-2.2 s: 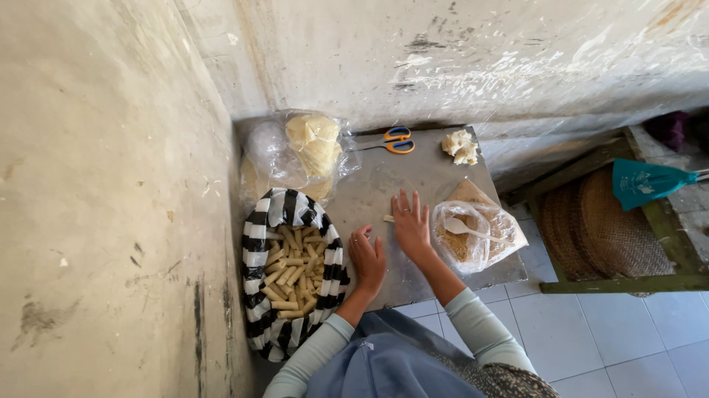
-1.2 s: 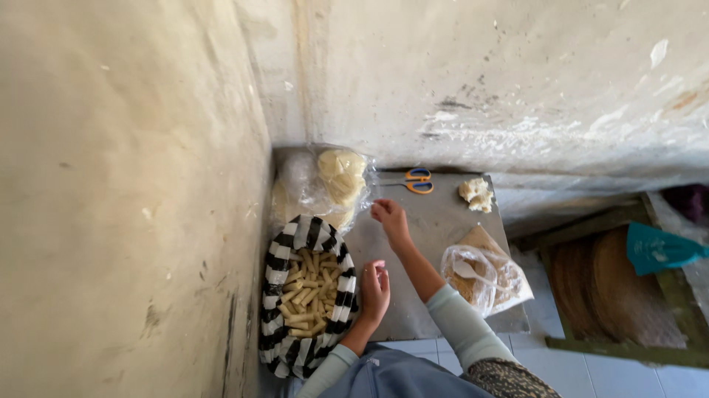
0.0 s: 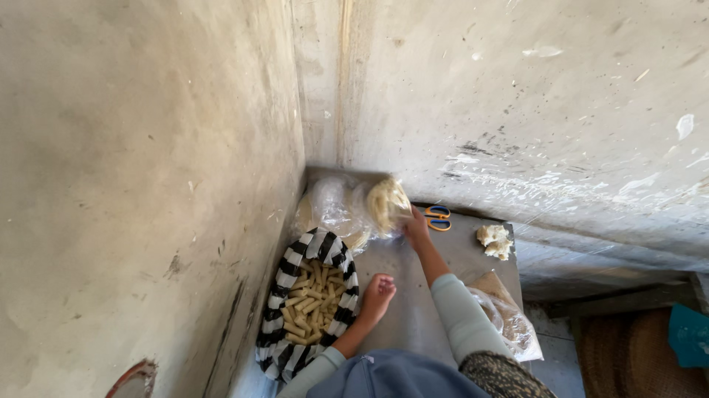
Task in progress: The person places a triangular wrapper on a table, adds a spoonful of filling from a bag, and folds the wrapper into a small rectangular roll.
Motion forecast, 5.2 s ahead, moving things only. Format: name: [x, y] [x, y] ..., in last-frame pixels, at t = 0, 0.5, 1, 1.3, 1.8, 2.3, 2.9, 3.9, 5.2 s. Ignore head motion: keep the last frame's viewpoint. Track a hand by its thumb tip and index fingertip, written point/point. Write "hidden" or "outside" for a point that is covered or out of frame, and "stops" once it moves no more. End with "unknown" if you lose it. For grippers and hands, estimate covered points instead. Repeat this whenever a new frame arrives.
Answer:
clear bag of cut wrappers: [388, 207] [405, 271] [398, 280] [391, 285] [398, 304] [383, 295] [384, 290] [410, 282] [411, 286]
clear bag of round wrappers: [330, 210] [330, 210] [330, 210] [330, 210] [331, 200] [327, 196] [324, 192] [335, 211] [335, 211]
left hand: [394, 286]/[392, 279] [391, 272]/[378, 249] [400, 284]/[381, 268] [384, 279]/[384, 272] [393, 292]/[400, 293] [383, 288]/[386, 281] [379, 283]/[379, 273] [375, 266]/[402, 262] [380, 261]/[402, 264]
right hand: [403, 209]/[403, 199] [427, 278]/[425, 261] [419, 309]/[414, 285] [421, 259]/[442, 252] [326, 184]/[329, 173] [297, 192]/[303, 182] [291, 181]/[304, 167] [464, 270]/[455, 266] [451, 295]/[449, 280]

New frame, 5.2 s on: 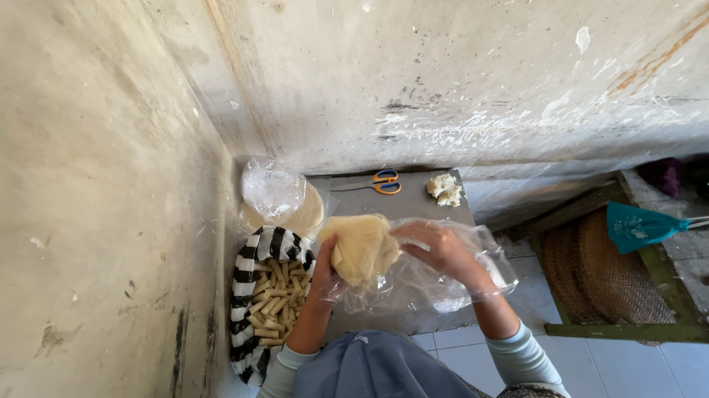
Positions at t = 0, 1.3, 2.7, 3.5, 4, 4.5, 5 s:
clear bag of cut wrappers: [361, 254] [369, 242] [266, 273] [343, 263] [281, 192] stops
striped bag-lined basket of rolls: [275, 302] [275, 302] [275, 302] [275, 302] [275, 302] [275, 302] [276, 284]
left hand: [333, 237]/[356, 232] [336, 227]/[361, 220] [278, 279]/[255, 275] [351, 277]/[336, 255] [279, 198]/[258, 193] [281, 272]/[273, 273] [272, 324]/[271, 331]
right hand: [404, 249]/[398, 236] [391, 243]/[384, 232] [369, 277]/[368, 257] [335, 260]/[326, 246] [375, 239]/[374, 226] [346, 251]/[347, 241] [314, 256]/[309, 253]

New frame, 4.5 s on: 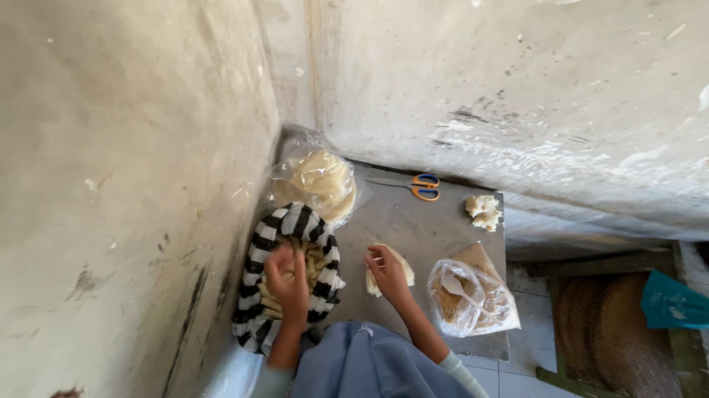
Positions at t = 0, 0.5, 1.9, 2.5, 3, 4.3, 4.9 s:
striped bag-lined basket of rolls: [287, 276] [288, 268] [302, 251] stops
stack of triangular wrappers: [390, 271] [390, 271] [385, 284] [388, 291] [371, 299] [357, 309] [359, 306]
thin triangular wrapper: hidden hidden hidden hidden hidden [363, 304] [394, 252]
left hand: [298, 260]/[290, 258] [271, 306]/[267, 311] [373, 297]/[370, 293] [379, 312]/[377, 310] [345, 279]/[372, 276] [349, 284]/[363, 287] [349, 282]/[366, 289]
right hand: [367, 258]/[370, 248] [332, 252]/[327, 247] [389, 280]/[399, 266] [392, 288]/[399, 276] [380, 287]/[381, 279] [379, 273]/[384, 268] [405, 244]/[417, 240]

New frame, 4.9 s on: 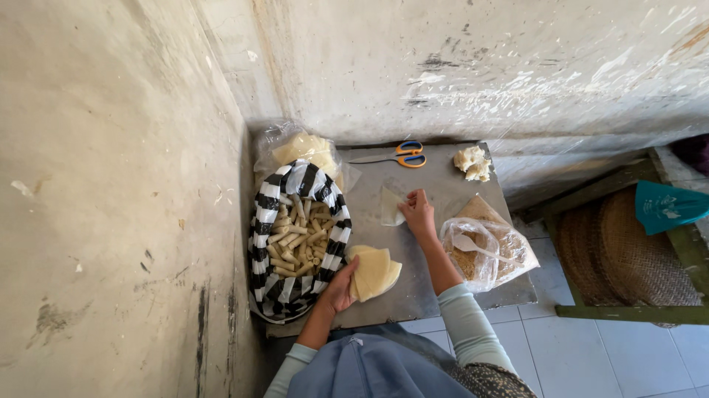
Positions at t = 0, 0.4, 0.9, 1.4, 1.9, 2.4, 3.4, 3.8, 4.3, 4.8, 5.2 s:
stack of triangular wrappers: [373, 273] [372, 272] [369, 273] [373, 273] [383, 293] [383, 286] stops
thin triangular wrapper: hidden hidden hidden [394, 252] [366, 240] stops
thin triangular wrapper: hidden hidden hidden hidden hidden [381, 270] [392, 207] stops
left hand: [356, 258]/[375, 261] [350, 255]/[374, 257] [346, 254]/[373, 256] [356, 259]/[375, 260] [359, 260]/[388, 279] [362, 260]/[385, 271] [378, 281]/[386, 274] [369, 265]/[386, 273] [357, 255]/[386, 266] stops
right hand: [400, 206]/[410, 199] [401, 206]/[411, 198] [373, 279]/[378, 265] [393, 255]/[395, 239] [383, 278]/[387, 267] [394, 273]/[398, 264] [402, 202]/[410, 188] [400, 205]/[405, 199] [379, 275]/[382, 264] [380, 272]/[391, 266] [386, 251]/[385, 241]

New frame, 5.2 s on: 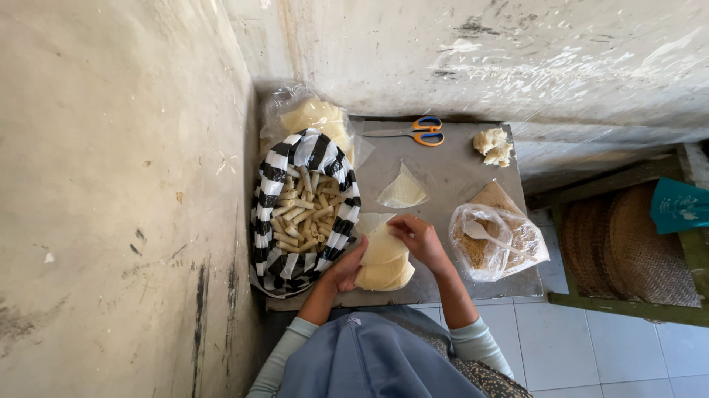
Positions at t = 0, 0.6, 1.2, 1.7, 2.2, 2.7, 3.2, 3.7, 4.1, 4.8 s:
thin triangular wrapper: [382, 241] [384, 239] [382, 244] [383, 241] [416, 183] [405, 196] stops
thin triangular wrapper: hidden hidden hidden hidden hidden hidden [391, 241] [397, 214] [400, 210] [402, 209]
left hand: [363, 236]/[386, 248] [365, 236]/[391, 246] [356, 231]/[387, 241] [367, 240]/[387, 249] [379, 257]/[389, 261] stops
right hand: [392, 234]/[391, 223] [390, 229]/[389, 210] [381, 261]/[382, 250] [391, 241]/[389, 240] [419, 196]/[412, 182] [409, 214]/[399, 202] [397, 233]/[396, 225] [409, 206]/[414, 201] [412, 203]/[424, 195] [412, 208]/[423, 200]

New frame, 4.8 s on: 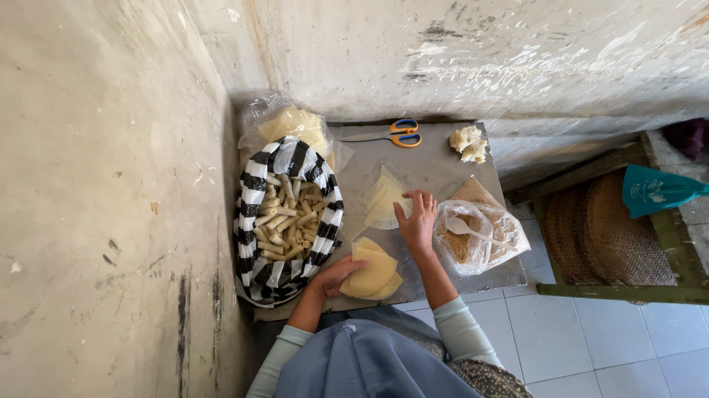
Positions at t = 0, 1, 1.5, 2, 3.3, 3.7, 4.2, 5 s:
thin triangular wrapper: hidden hidden [372, 256] [372, 240] [387, 215] stops
left hand: [366, 260]/[377, 256] [345, 236]/[376, 245] [350, 241]/[373, 250] [364, 259]/[372, 252] [350, 241]/[372, 248] [365, 261]/[374, 257] [369, 277]/[380, 267] [369, 276]/[383, 264]
right hand: [395, 207]/[405, 199] [372, 265]/[378, 258] [370, 260]/[376, 252] [380, 236]/[387, 225] [383, 244]/[384, 232] [391, 232]/[396, 229] [402, 234]/[404, 230] [402, 228]/[405, 226]

